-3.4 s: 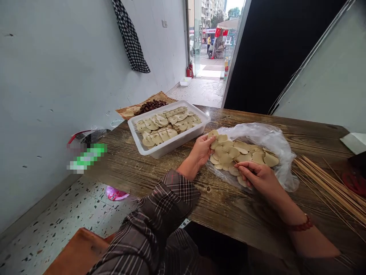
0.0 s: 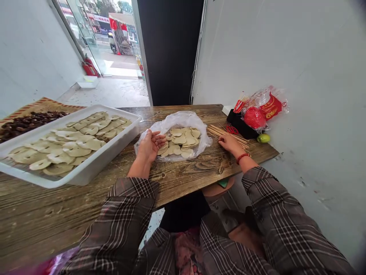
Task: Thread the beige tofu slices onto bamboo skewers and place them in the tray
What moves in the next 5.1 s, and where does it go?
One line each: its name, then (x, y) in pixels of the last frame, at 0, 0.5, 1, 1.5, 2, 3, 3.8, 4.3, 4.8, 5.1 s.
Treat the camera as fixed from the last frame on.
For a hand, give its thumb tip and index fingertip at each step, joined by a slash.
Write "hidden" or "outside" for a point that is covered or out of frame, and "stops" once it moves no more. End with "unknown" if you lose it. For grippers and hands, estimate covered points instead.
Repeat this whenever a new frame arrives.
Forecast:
bamboo skewer: hidden hidden (223, 127) (194, 154) (196, 144) (198, 143) (197, 146) (193, 150) stops
left hand: (149, 129)/(160, 132) (151, 130)/(161, 132) (153, 130)/(162, 133) (161, 132)/(165, 135) (179, 145)/(181, 142) (181, 142)/(183, 142) (169, 132)/(167, 134) (166, 132)/(161, 134) stops
right hand: (220, 142)/(219, 142) (221, 140)/(221, 142) (221, 127)/(219, 127) (184, 135)/(185, 136) (190, 129)/(190, 130) (191, 129)/(190, 130) (187, 135)/(184, 137) (182, 145)/(179, 147) stops

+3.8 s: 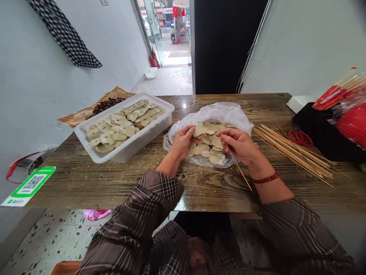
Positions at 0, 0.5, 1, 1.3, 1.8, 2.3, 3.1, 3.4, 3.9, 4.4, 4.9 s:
bamboo skewer: (231, 154) (224, 157) (223, 159) (223, 158) (223, 159) (223, 159) (222, 159) (222, 159) (222, 158) (221, 156) (219, 153)
beige tofu slice: (200, 130) (194, 128) (194, 127) (195, 128) (193, 127) (194, 128) (193, 130) (195, 131) (196, 131) (205, 134) (198, 132)
left hand: (198, 127)/(197, 128) (195, 127)/(190, 128) (196, 130)/(191, 130) (196, 129)/(191, 129) (193, 128)/(190, 126) (198, 130)/(194, 130) (194, 128)/(192, 129) (196, 130)/(194, 130) (197, 131)/(195, 130) (203, 135)/(198, 134) (199, 127)/(198, 133)
right hand: (219, 136)/(216, 136) (210, 146)/(207, 147) (208, 149)/(206, 149) (209, 148)/(206, 148) (210, 148)/(206, 147) (210, 148)/(206, 148) (209, 147)/(204, 147) (209, 148)/(204, 147) (209, 148)/(206, 148) (209, 145)/(208, 148) (208, 144)/(205, 147)

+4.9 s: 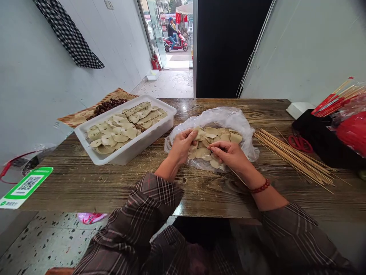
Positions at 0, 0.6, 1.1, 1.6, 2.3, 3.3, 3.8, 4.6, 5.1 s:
bamboo skewer: (221, 157) (224, 146) (238, 136) (240, 136) (215, 153) (214, 153) stops
beige tofu slice: (200, 135) (212, 131) (234, 119) (236, 118) (205, 146) stops
beige tofu slice: hidden hidden hidden (222, 135) (187, 129) (187, 129) (186, 130) (188, 131) (189, 132)
left hand: (201, 131)/(200, 137) (207, 135)/(208, 136) (221, 145)/(222, 141) (220, 137)/(215, 136) (187, 131)/(184, 128) (186, 131)/(186, 130) (185, 131)/(183, 129) (187, 132)/(185, 131) (190, 134)/(187, 128)
right hand: (210, 148)/(207, 150) (219, 140)/(214, 139) (235, 128)/(230, 128) (236, 124)/(231, 128) (212, 153)/(208, 153) stops

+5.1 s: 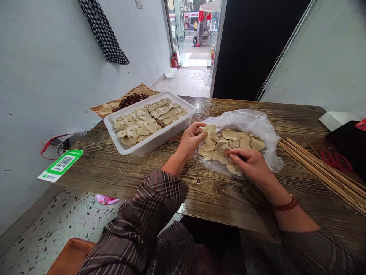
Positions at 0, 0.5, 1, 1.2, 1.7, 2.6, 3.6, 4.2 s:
bamboo skewer: (230, 155) (233, 153) (232, 155) (233, 155) (229, 154) (237, 144) stops
beige tofu slice: (222, 148) (223, 144) (222, 144) (222, 144) (218, 143) (231, 137) (237, 137) (234, 138)
beige tofu slice: (209, 131) (214, 136) (214, 136) (214, 136) (212, 134) (229, 131) (234, 129) (231, 130)
left hand: (210, 134)/(207, 127) (214, 133)/(213, 130) (216, 134)/(215, 131) (217, 134)/(220, 133) (217, 134)/(217, 133) (216, 133)/(215, 133) (207, 131)/(206, 131) (203, 135)/(206, 133)
right hand: (230, 156)/(224, 154) (230, 152)/(224, 153) (230, 152)/(225, 153) (230, 152)/(225, 154) (227, 154)/(224, 156) (236, 146)/(232, 150) (241, 144)/(238, 147) (239, 145)/(236, 149)

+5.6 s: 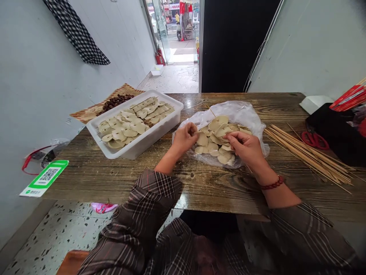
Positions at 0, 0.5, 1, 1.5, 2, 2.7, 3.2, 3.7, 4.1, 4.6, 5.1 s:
bamboo skewer: (227, 135) (220, 144) (217, 148) (217, 146) (217, 147) (217, 147) (217, 146) (218, 146) (218, 146) (217, 147) (215, 148)
beige tofu slice: (222, 131) (212, 138) (210, 142) (210, 142) (209, 142) (210, 142) (210, 143) (210, 141) (210, 141) (209, 141) (205, 138)
beige tofu slice: (218, 124) (207, 133) (204, 138) (205, 137) (204, 137) (204, 138) (205, 138) (205, 136) (205, 135) (203, 135) (200, 133)
beige tofu slice: (195, 134) (189, 122) (186, 120) (190, 121) (190, 125) (192, 126) (194, 125) (199, 126) (199, 125) (198, 126) (194, 125)
left hand: (198, 137)/(198, 134) (187, 124)/(182, 123) (185, 121)/(180, 121) (190, 123)/(185, 123) (189, 124)/(185, 123) (191, 124)/(188, 125) (192, 126)/(188, 125) (198, 126)/(196, 125) (201, 129)/(199, 129) (201, 126)/(204, 127) (199, 124)/(200, 124)
right hand: (227, 136)/(224, 141) (221, 144)/(218, 147) (218, 149)/(216, 152) (218, 148)/(216, 152) (218, 148)/(215, 152) (218, 149)/(215, 152) (218, 149)/(215, 152) (218, 145)/(215, 149) (218, 145)/(215, 149) (216, 146)/(214, 151) (216, 148)/(213, 152)

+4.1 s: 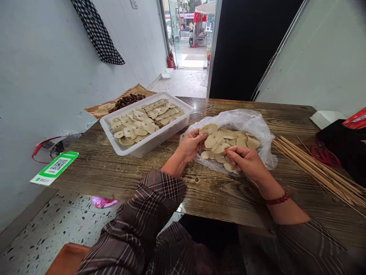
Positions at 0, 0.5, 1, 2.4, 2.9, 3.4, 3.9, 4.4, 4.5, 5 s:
bamboo skewer: (226, 152) (224, 153) (223, 153) (236, 142) (231, 145) (223, 155) stops
beige tofu slice: (218, 146) (217, 146) (213, 143) (232, 136) (226, 140) (217, 150) stops
beige tofu slice: (213, 140) (211, 140) (208, 137) (229, 130) (221, 135) (212, 144) stops
beige tofu slice: (209, 130) (208, 130) (203, 129) (227, 123) (217, 128) (207, 138) stops
left hand: (211, 134)/(208, 133) (210, 131)/(213, 132) (209, 129)/(209, 129) (201, 144)/(204, 142) (197, 129)/(194, 127) (193, 125)/(188, 126) (195, 123)/(190, 126) (195, 125)/(190, 126) stops
right hand: (226, 151)/(222, 155) (224, 152)/(221, 156) (224, 154)/(220, 158) (237, 143)/(233, 145) (231, 148)/(226, 151) (224, 156)/(221, 160) stops

